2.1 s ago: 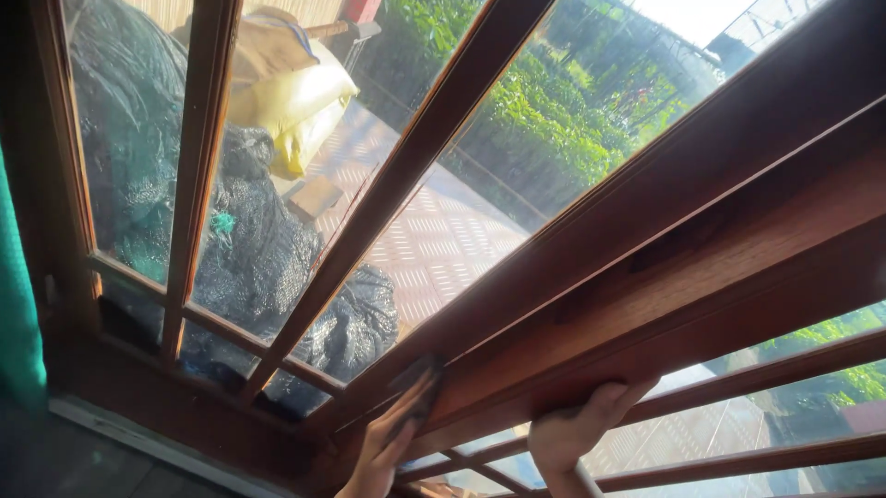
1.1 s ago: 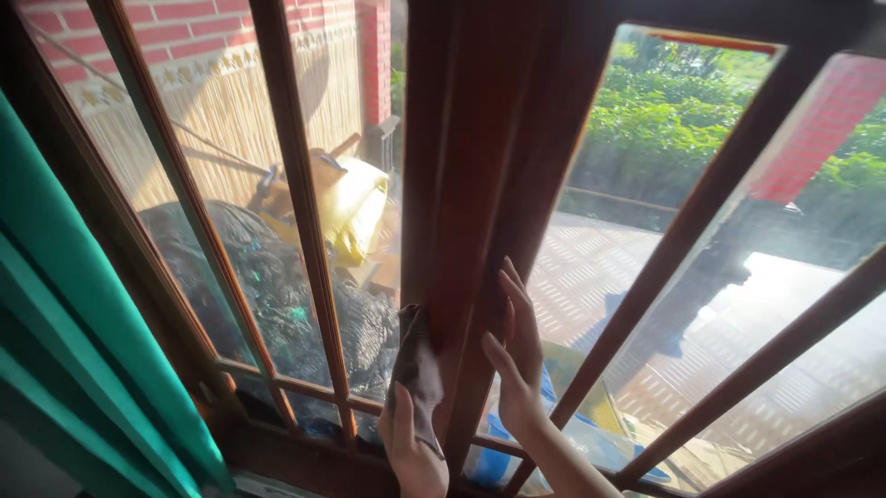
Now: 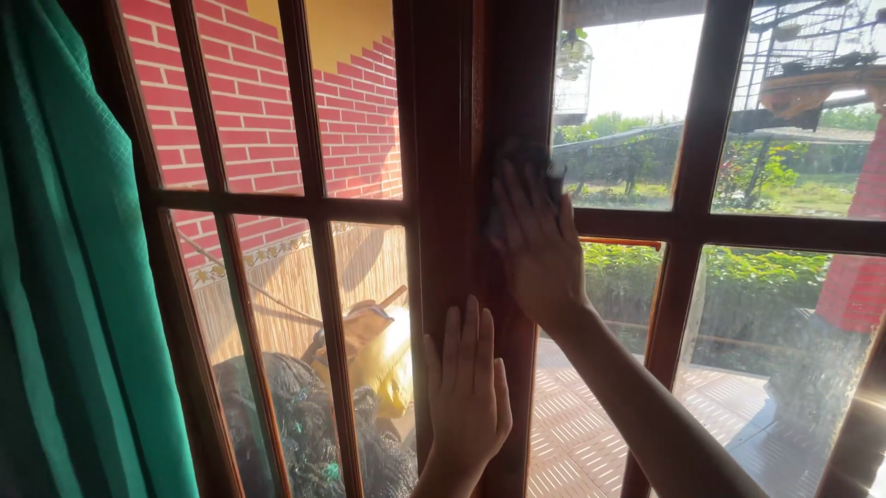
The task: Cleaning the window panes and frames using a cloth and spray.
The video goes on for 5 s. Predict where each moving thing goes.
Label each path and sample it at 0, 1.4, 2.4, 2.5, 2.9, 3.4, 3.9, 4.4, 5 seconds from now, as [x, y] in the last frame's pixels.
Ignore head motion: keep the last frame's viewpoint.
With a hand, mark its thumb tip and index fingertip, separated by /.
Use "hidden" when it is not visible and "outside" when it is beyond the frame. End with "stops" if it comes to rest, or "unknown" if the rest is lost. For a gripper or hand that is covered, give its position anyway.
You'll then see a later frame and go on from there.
dark gray-purple cloth: [523, 180] [524, 381] [497, 348] [500, 297] [580, 207] [600, 394] [635, 359] outside outside
left hand: [496, 363]/[482, 313] outside outside outside/[526, 478] [540, 449]/[553, 396] [570, 460]/[557, 412] [553, 497]/[546, 457] outside/[553, 459] outside
right hand: [500, 231]/[506, 178] [520, 424]/[504, 382] [506, 384]/[485, 350] [506, 335]/[487, 296] [587, 255]/[566, 211] [611, 429]/[591, 399] [623, 393]/[617, 353] outside outside

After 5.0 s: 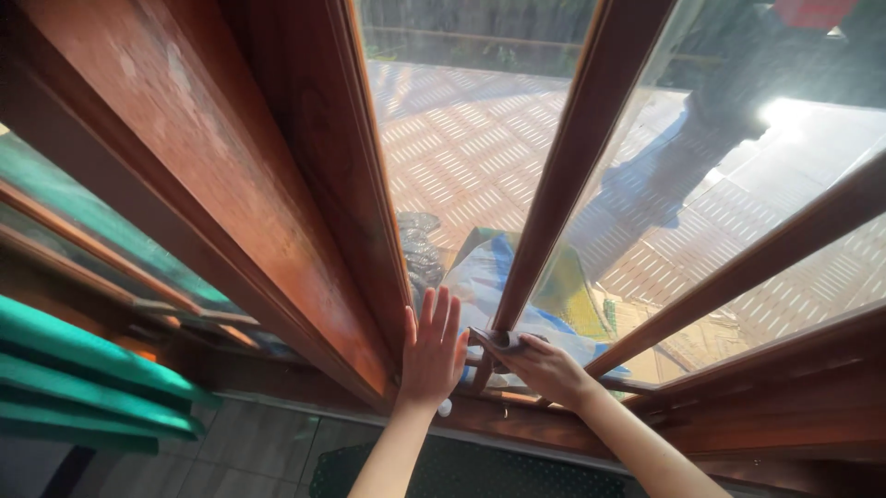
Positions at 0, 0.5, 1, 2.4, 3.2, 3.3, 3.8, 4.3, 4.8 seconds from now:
dark gray-purple cloth: [494, 342] [499, 318] [488, 365] outside [727, 185] [784, 132] [664, 278] [666, 278] [588, 374]
left hand: [467, 335]/[453, 297] [427, 366]/[427, 325] [437, 382]/[437, 338] [658, 68]/outside [635, 206]/[657, 150] [621, 226]/[639, 176] [630, 240]/[653, 196] [602, 282]/[624, 252] [598, 299]/[630, 278]
right hand: [520, 360]/[484, 339] [515, 336]/[490, 317] [505, 393]/[488, 364] outside [717, 221]/[720, 186] [792, 171]/[792, 133] [660, 311]/[656, 280] [650, 310]/[657, 277] [588, 395]/[589, 366]

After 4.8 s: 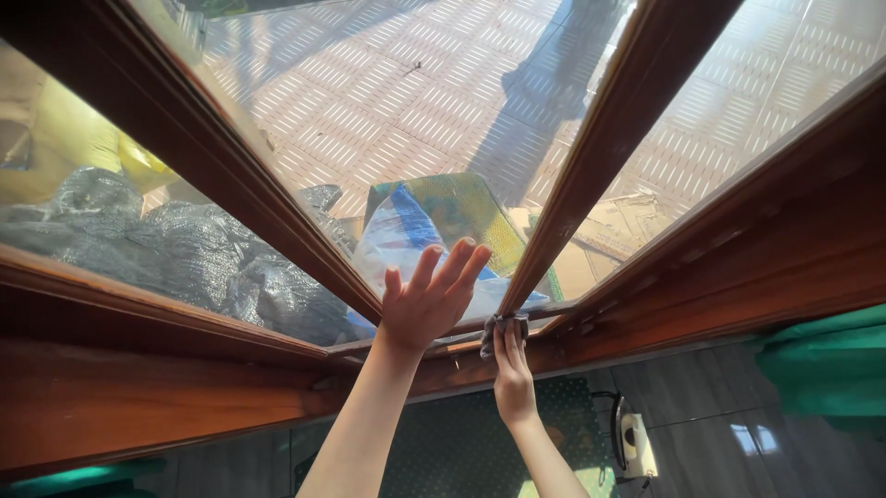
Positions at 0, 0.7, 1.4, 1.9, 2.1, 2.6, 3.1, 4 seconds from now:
dark gray-purple cloth: [501, 332] [663, 175] hidden hidden hidden hidden hidden [621, 312]
left hand: [464, 272]/[486, 243] [485, 176]/[510, 97] unknown
right hand: [506, 353]/[499, 325] [713, 201]/[723, 174] unknown

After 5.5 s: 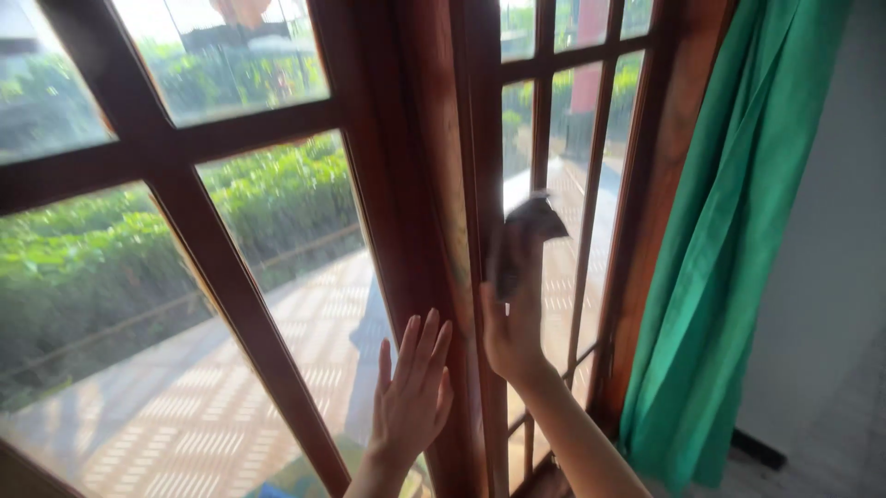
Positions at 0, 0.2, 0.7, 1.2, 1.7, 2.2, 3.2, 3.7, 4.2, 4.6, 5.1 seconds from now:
dark gray-purple cloth: [523, 238] [473, 274] [459, 132] outside [523, 390] [545, 444] [288, 409] outside outside outside outside
left hand: [445, 374]/[446, 325] [422, 320]/[408, 268] [442, 333]/[417, 275] [436, 340]/[424, 276] [458, 455]/[461, 404] outside/[454, 446] outside outside outside outside outside
right hand: [489, 281]/[530, 232] [453, 320]/[468, 268] [428, 184]/[465, 105] [422, 66]/outside [491, 431]/[531, 384] [534, 461]/[526, 455] outside/[286, 427] outside outside outside outside

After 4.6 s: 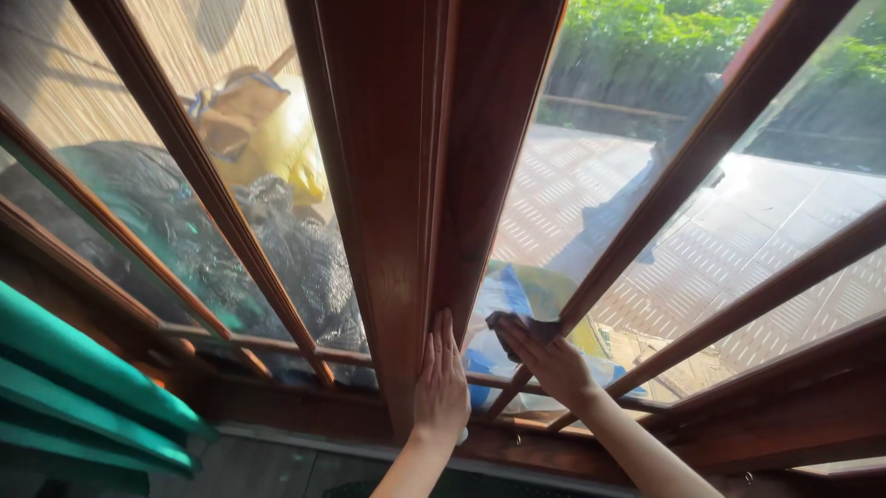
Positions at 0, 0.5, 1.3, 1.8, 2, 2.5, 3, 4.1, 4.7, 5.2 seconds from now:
dark gray-purple cloth: [521, 332] [504, 338] [517, 405] outside outside [667, 454] [560, 465] [512, 442] [441, 431] [477, 439]
small white light bulb: [462, 434] [462, 434] [462, 434] [462, 434] [462, 434] [462, 434] [462, 434] hidden outside outside
left hand: [460, 361]/[447, 321] [445, 456]/[436, 406] outside/[468, 463] outside outside outside outside [469, 466]/[471, 451] outside outside
right hand: [527, 350]/[506, 322] [511, 358]/[482, 338] [517, 455]/[506, 402] outside outside [666, 454]/[685, 451] [567, 484]/[576, 459] [517, 468]/[506, 452] [452, 435]/[443, 421] [476, 446]/[489, 437]

